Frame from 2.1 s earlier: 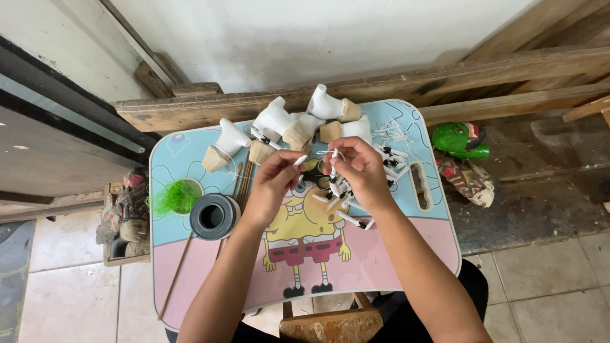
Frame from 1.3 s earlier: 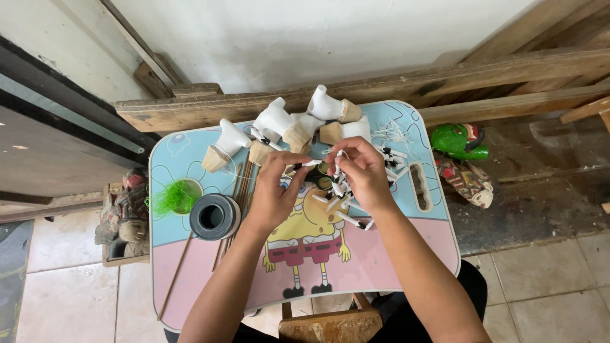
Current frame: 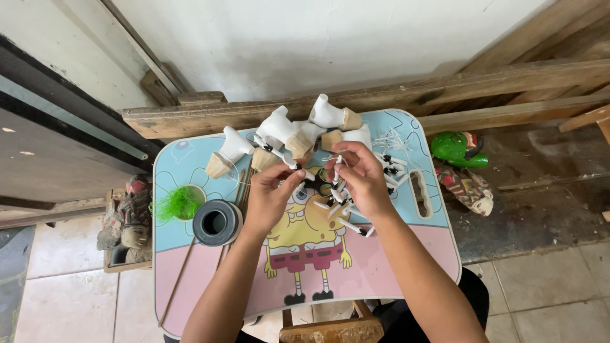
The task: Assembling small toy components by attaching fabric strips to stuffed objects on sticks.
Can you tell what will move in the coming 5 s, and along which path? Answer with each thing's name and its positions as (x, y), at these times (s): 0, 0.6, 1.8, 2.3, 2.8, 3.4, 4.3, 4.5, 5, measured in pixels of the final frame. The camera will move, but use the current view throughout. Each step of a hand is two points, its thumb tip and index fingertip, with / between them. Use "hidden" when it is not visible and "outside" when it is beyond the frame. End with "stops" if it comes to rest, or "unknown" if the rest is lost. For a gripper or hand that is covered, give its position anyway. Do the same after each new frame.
white puppet forearm piece with black band and flat hand: (296, 168) (279, 165) (290, 161) (292, 153) (295, 157) (304, 159) (293, 153) (298, 151) (296, 160)
white puppet upper arm stick with black band: (336, 172) (331, 179) (328, 182) (330, 183) (331, 178) (340, 176) (345, 171) (349, 169) (344, 172)
thin white string: (335, 158) (331, 164) (325, 169) (318, 168) (320, 167) (324, 171) (330, 163) (333, 163) (324, 167)
left hand: (303, 175)/(302, 168) (304, 165)/(298, 166) (299, 171)/(287, 172) (296, 167)/(304, 161) (309, 175)/(309, 169) (313, 179)/(317, 175) (300, 171)/(305, 160) (310, 179)/(307, 153) (310, 175)/(308, 167)
right hand: (337, 169)/(334, 147) (331, 175)/(326, 157) (328, 178)/(320, 167) (332, 176)/(321, 171) (331, 176)/(323, 159) (323, 173)/(319, 169) (330, 167)/(327, 164) (330, 164)/(327, 160) (326, 171)/(322, 167)

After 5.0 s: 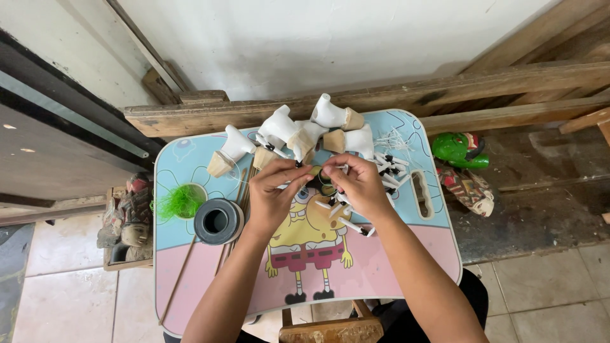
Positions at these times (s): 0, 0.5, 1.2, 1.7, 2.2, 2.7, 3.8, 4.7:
thin white string: (326, 167) (322, 167) (317, 167) (312, 169) (311, 171) (312, 172) (313, 168) (315, 173)
right hand: (327, 171)/(323, 167) (318, 182)/(315, 175) (323, 169)/(319, 165) (318, 172)/(316, 166) (317, 171)/(311, 170) (319, 174)/(311, 173) (321, 171)/(318, 167) (318, 173)/(317, 173)

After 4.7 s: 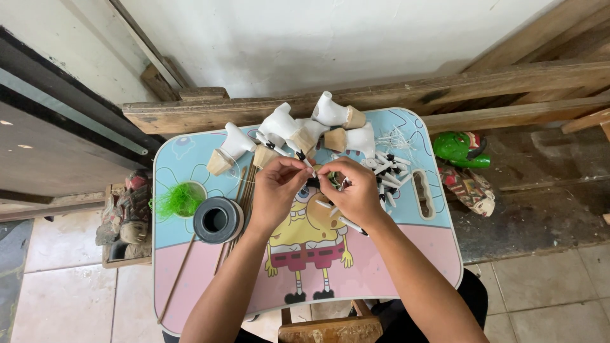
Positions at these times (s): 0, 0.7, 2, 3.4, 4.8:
white puppet forearm piece with black band and flat hand: (299, 154) (301, 156) (300, 157) (310, 163) (304, 161)

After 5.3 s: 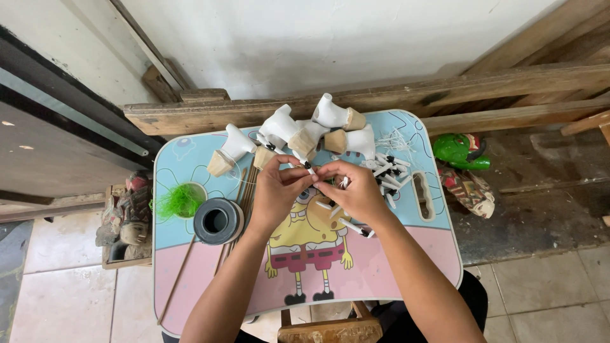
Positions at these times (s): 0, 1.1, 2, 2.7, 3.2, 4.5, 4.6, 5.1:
white puppet forearm piece with black band and flat hand: (306, 164) (314, 166) (315, 163) (316, 164) (320, 161) (329, 164) (329, 167) (329, 170)
thin white string: hidden hidden hidden hidden (315, 177) (303, 182) stops
left hand: (319, 179)/(302, 164) (317, 180)/(318, 173) (321, 183)/(315, 177) (318, 183)/(318, 173) (301, 171)/(307, 174) (297, 168)/(299, 170) stops
right hand: (316, 185)/(316, 173) (320, 181)/(319, 170) (320, 180)/(320, 169) (322, 178)/(323, 167) (327, 176)/(327, 166) (324, 185)/(327, 178) stops

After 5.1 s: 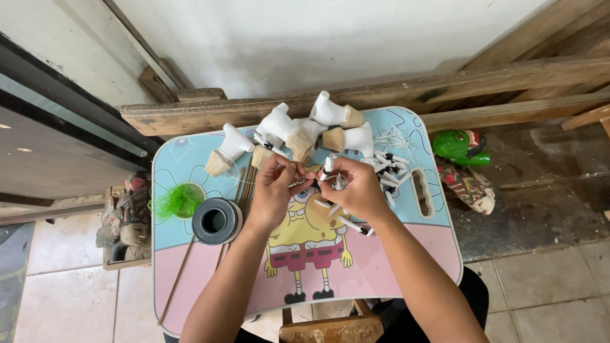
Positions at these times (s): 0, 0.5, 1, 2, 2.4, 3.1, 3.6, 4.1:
white puppet forearm piece with black band and flat hand: (327, 169) (328, 168) (337, 170) (330, 176) (343, 171) (321, 170) (318, 181) (311, 176)
white puppet upper arm stick with black band: (339, 183) (339, 182) hidden hidden hidden (334, 178) (315, 172) (317, 169)
thin white string: (298, 184) (301, 184) (315, 179) (319, 192) (316, 180) (307, 172) (302, 169) (303, 166)
left hand: (293, 165)/(297, 168) (296, 166)/(300, 170) (305, 176)/(309, 169) (318, 186)/(308, 202) (301, 175)/(293, 193) (293, 165)/(295, 183) (281, 161)/(284, 178) (279, 158)/(284, 172)
right hand: (319, 185)/(321, 177) (322, 187)/(321, 179) (323, 185)/(318, 176) (319, 196)/(322, 190) (329, 190)/(326, 182) (327, 186)/(337, 163) (331, 179)/(329, 175) (335, 179)/(330, 168)

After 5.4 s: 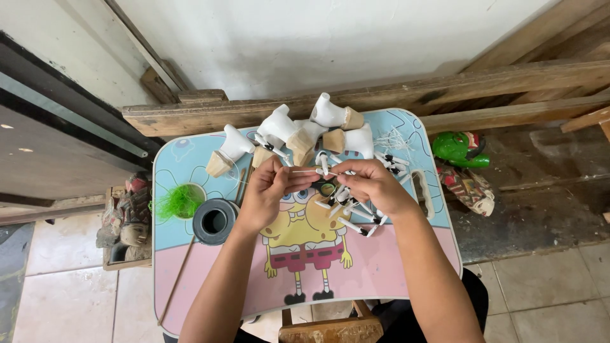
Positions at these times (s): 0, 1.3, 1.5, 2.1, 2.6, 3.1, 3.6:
white puppet forearm piece with black band and flat hand: (324, 166) (317, 203) (307, 189) (308, 199) stops
white puppet upper arm stick with black band: (320, 172) (324, 203) (301, 186) hidden hidden (302, 179) (302, 179)
thin white string: (311, 171) (318, 188) (322, 179) (323, 169) (319, 179) stops
left hand: (287, 166)/(288, 180) (293, 175)/(292, 190) (299, 177)/(298, 194) (316, 192)/(316, 170) (320, 197)/(317, 173) (315, 192)/(307, 165) (314, 191)/(306, 167)
right hand: (343, 179)/(328, 174) (318, 194)/(313, 182) (329, 190)/(322, 180) (332, 178)/(322, 153) (324, 183)/(318, 176) (327, 176)/(319, 172) (323, 183)/(310, 182)

